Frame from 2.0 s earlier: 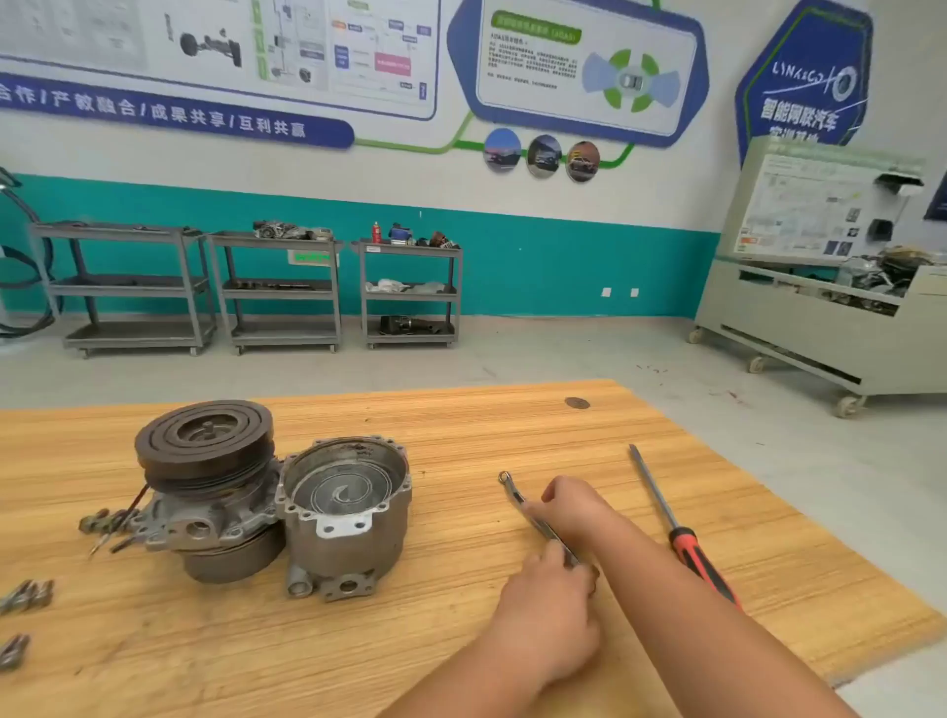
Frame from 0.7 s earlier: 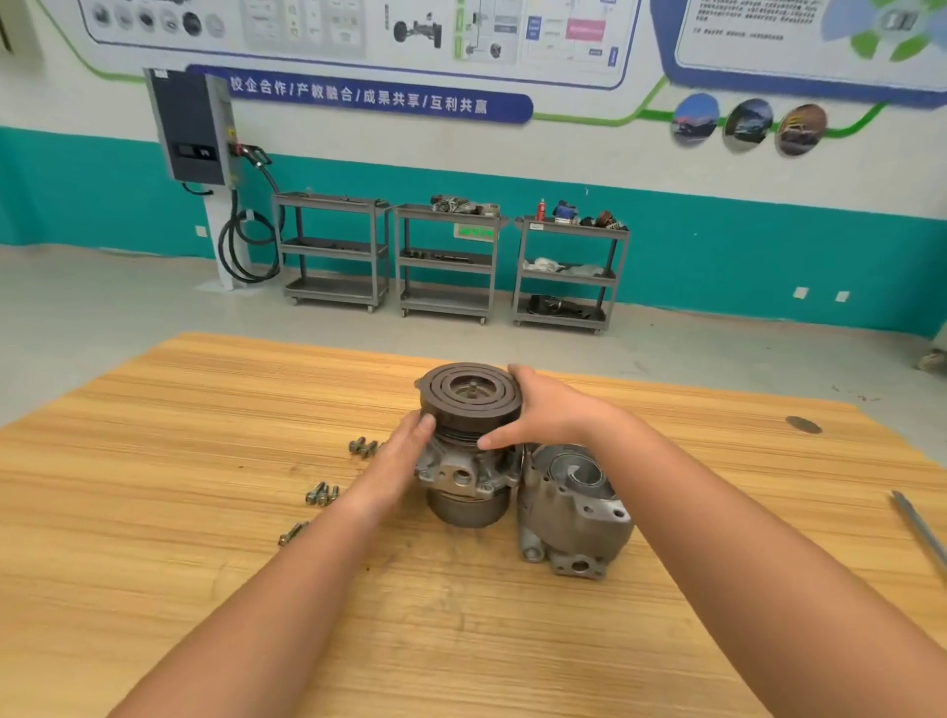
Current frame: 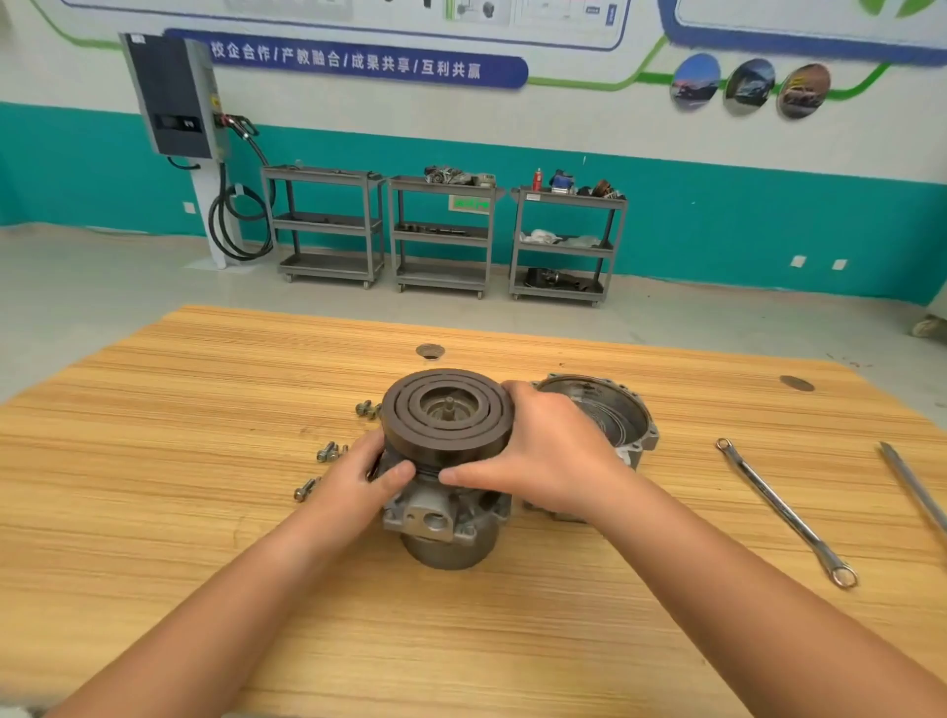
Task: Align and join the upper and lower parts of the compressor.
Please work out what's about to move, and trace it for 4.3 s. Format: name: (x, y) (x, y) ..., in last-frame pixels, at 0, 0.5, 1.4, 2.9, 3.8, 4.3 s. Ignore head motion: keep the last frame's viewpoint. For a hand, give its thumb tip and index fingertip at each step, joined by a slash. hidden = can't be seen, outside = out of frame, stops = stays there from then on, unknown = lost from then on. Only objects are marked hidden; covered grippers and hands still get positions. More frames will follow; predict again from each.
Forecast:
compressor upper part with pulley: (447, 465) (473, 534) (480, 535) (460, 521) (459, 510) (445, 523)
compressor lower housing: (599, 429) (599, 429) (599, 429) (611, 467) (639, 471) (639, 471)
left hand: (416, 463)/(420, 418) (401, 610)/(417, 480) (407, 624)/(416, 494) (422, 635)/(426, 460) (458, 578)/(417, 479) (403, 566)/(402, 491)
right hand: (433, 474)/(485, 402) (533, 609)/(536, 488) (520, 638)/(525, 490) (620, 494)/(686, 452) (550, 516)/(537, 499) (536, 495)/(520, 515)

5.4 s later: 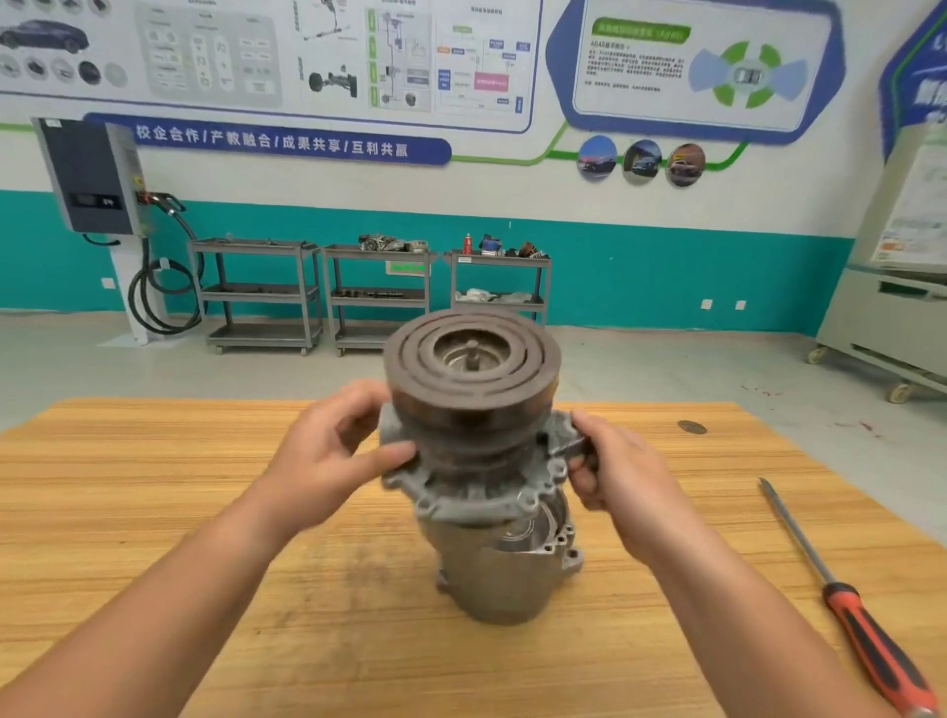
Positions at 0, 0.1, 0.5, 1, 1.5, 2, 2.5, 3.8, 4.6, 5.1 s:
compressor upper part with pulley: (473, 422) (501, 412) (522, 451) (514, 468) (514, 472) (515, 473) (515, 474) (480, 521) (468, 442) (461, 427)
compressor lower housing: (506, 565) (506, 565) (506, 565) (506, 565) (506, 565) (506, 565) (506, 565) (473, 645) (467, 563) (464, 540)
left hand: (428, 441)/(424, 400) (455, 424)/(452, 392) (471, 465)/(475, 440) (467, 488)/(468, 464) (467, 491)/(470, 468) (467, 489)/(470, 462) (470, 488)/(467, 463) (423, 596)/(407, 515) (402, 465)/(416, 462) (350, 452)/(415, 455)
right hand: (571, 409)/(574, 463) (587, 399)/(586, 443) (595, 451)/(596, 491) (584, 471)/(585, 511) (584, 475)/(585, 518) (586, 479)/(584, 520) (584, 478)/(580, 518) (527, 571)/(521, 533) (531, 474)/(497, 477) (546, 445)/(493, 463)

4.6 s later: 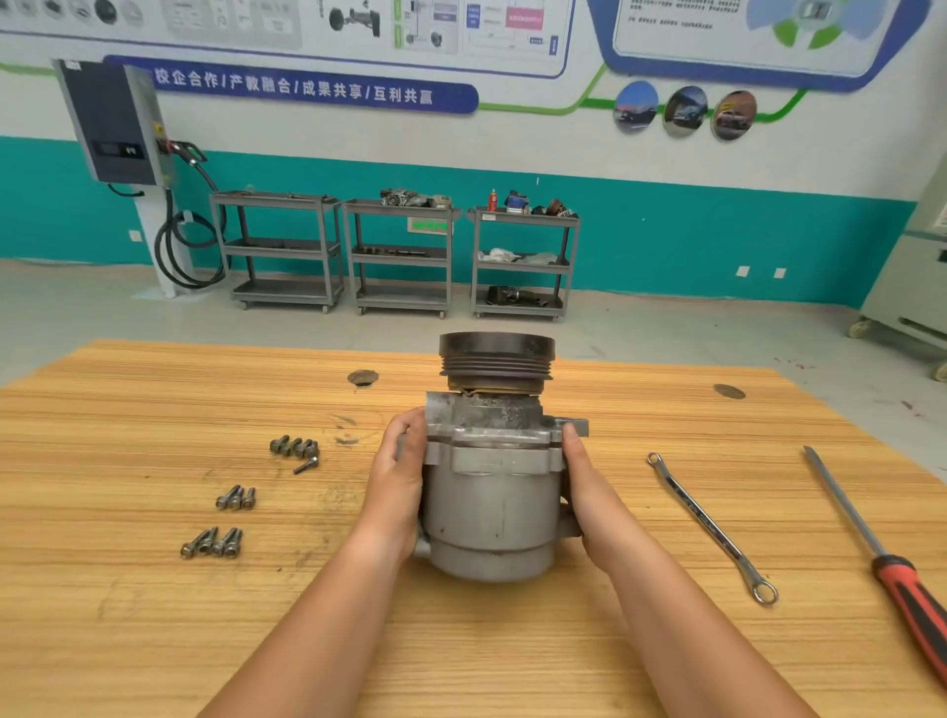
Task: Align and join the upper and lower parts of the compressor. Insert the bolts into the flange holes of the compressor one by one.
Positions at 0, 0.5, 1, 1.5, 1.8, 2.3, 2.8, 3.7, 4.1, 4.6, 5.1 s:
compressor upper part with pulley: (496, 388) (488, 373) (499, 396) (506, 465) (506, 467) (509, 467) (500, 462) stops
compressor lower housing: (493, 511) (488, 489) (494, 523) (498, 588) stops
steel flange bolt: (219, 545) (219, 545) (219, 545) (219, 545) (219, 545) (219, 545) (219, 545) (234, 575) (395, 510) (423, 504) (423, 508)
steel flange bolt: (234, 543) (234, 543) (234, 543) (234, 543) (234, 543) (234, 543) (234, 543) (268, 580) (472, 535) (452, 533) (433, 541)
left hand: (426, 407)/(439, 409) (371, 393)/(438, 403) (413, 418)/(436, 411) (421, 484)/(430, 458) (420, 485)/(423, 447) (458, 537)/(425, 455) (186, 535)/(194, 524) (249, 568)/(265, 559) (404, 533)/(403, 503) (424, 498)/(445, 486) (358, 521)/(385, 477)
right hand: (563, 423)/(523, 429) (578, 395)/(520, 413) (586, 423)/(527, 435) (594, 481)/(541, 489) (595, 481)/(550, 486) (582, 483)/(545, 484) (264, 532)/(232, 510) (257, 573)/(255, 568) (467, 546)/(457, 539) (450, 541)/(430, 518) (407, 582)/(417, 597)

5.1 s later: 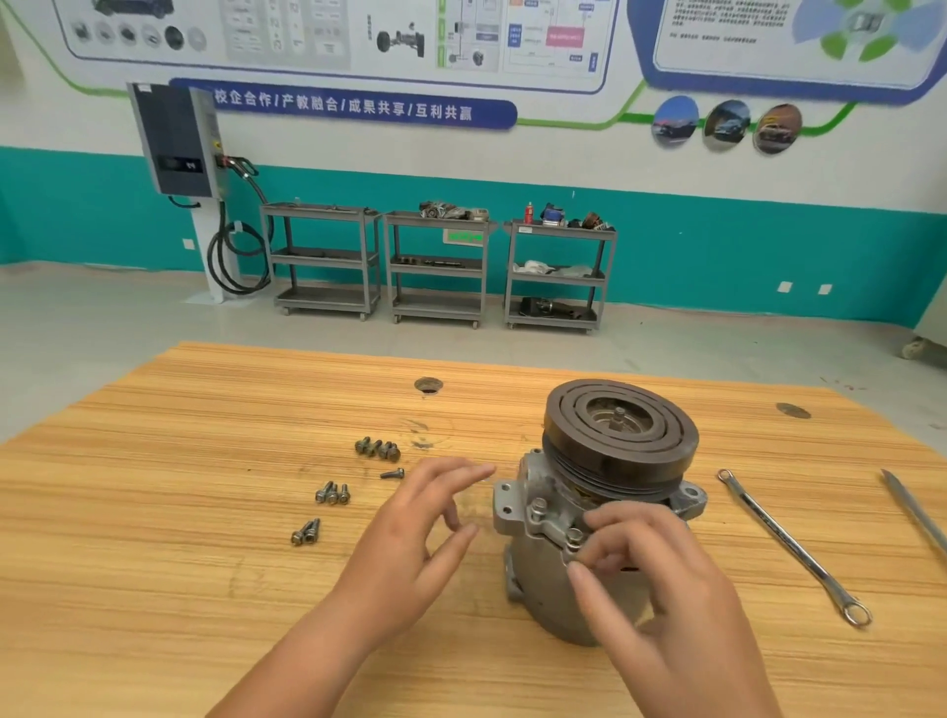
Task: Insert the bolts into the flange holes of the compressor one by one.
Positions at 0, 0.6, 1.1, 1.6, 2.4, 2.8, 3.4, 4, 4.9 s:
compressor upper part with pulley: (611, 468) (611, 468) (611, 468) (611, 468) (611, 468) (613, 472) (637, 501) (630, 500) (643, 506)
compressor lower housing: (559, 592) (559, 592) (559, 592) (559, 592) (559, 592) (580, 597) (592, 631) (598, 633) (615, 641)
steel flange bolt: (299, 534) (301, 537) (615, 572) (704, 550) (595, 523) stops
steel flange bolt: (312, 530) (319, 530) (695, 569) (696, 510) (529, 480) stops
left hand: (475, 519)/(507, 478) (303, 543)/(310, 525) (604, 580)/(619, 539) (685, 526)/(696, 502) (675, 606)/(707, 537) (597, 532)/(504, 473) (569, 466)/(555, 466) (559, 467)/(561, 450) (519, 515)/(547, 483)
right hand: (555, 575)/(567, 589) (318, 527)/(313, 507) (663, 576)/(684, 539) (691, 504)/(691, 499) (713, 471)/(681, 457) (686, 481)/(646, 466) (667, 679)/(635, 630) (701, 499)/(666, 487) (703, 534)/(698, 502)

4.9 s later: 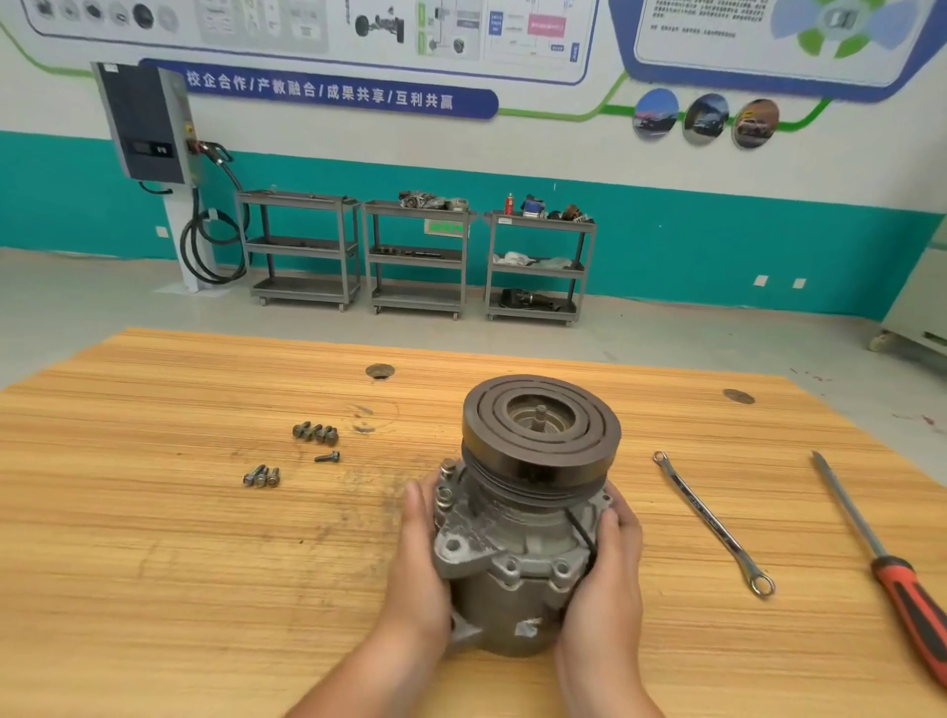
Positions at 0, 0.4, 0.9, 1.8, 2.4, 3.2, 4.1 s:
compressor upper part with pulley: (533, 477) (513, 477) (512, 470) stops
compressor lower housing: (511, 610) (488, 610) (506, 609) stops
steel flange bolt: (260, 475) (260, 475) (260, 475) (316, 488) (372, 502) (434, 518) (431, 521)
steel flange bolt: (327, 457) (327, 457) (327, 457) (336, 469) (492, 550) (459, 549) (462, 549)
left hand: (414, 488)/(459, 459) (411, 420)/(487, 453) (239, 482)/(249, 456) (304, 475)/(306, 467) (382, 519)/(383, 469) (432, 517)/(459, 506) (254, 486)/(249, 454)
right hand: (607, 507)/(602, 475) (508, 571)/(591, 540) (263, 649)/(265, 635) (341, 467)/(335, 455) (495, 573)/(486, 525) (461, 549)/(453, 530) (227, 582)/(206, 524)

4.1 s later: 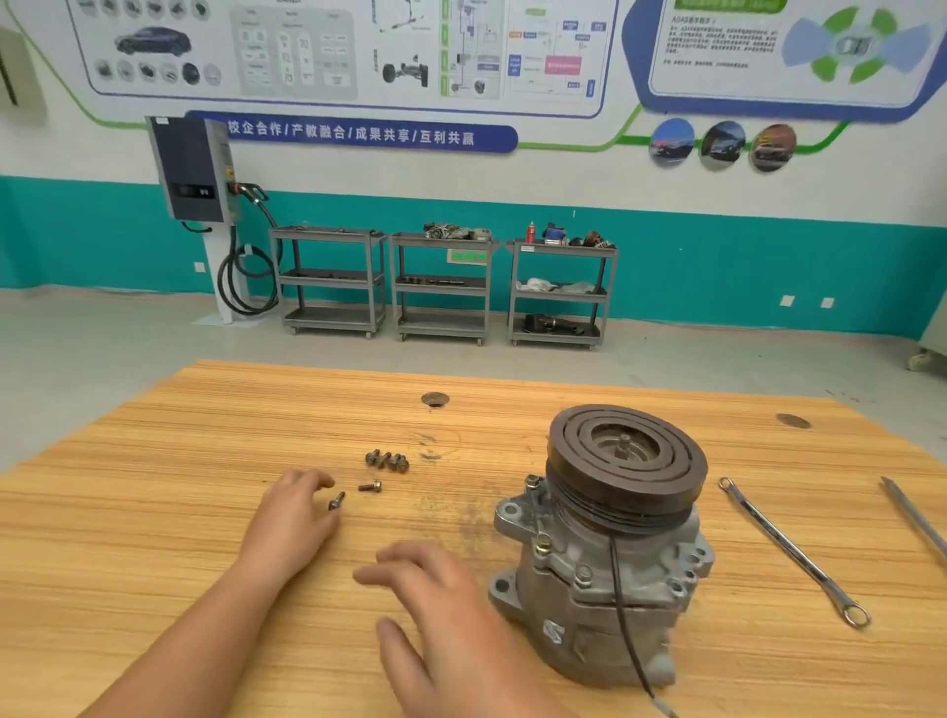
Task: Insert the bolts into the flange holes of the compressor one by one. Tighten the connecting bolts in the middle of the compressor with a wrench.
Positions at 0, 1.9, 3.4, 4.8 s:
compressor upper part with pulley: (618, 500) (618, 500) (618, 500) (598, 502)
silver ring wrench: (792, 549) (792, 549) (792, 549) (838, 501)
steel flange bolt: (336, 502) (711, 589) (704, 591) (693, 566)
steel flange bolt: (370, 486) (853, 676) (726, 555) (717, 539)
left hand: (338, 513)/(331, 482) (699, 580)/(702, 575) (698, 585)/(685, 587) (600, 652)/(522, 492)
right hand: (369, 604)/(344, 549) (760, 673)/(766, 643) (681, 554)/(711, 554) (837, 490)/(848, 538)

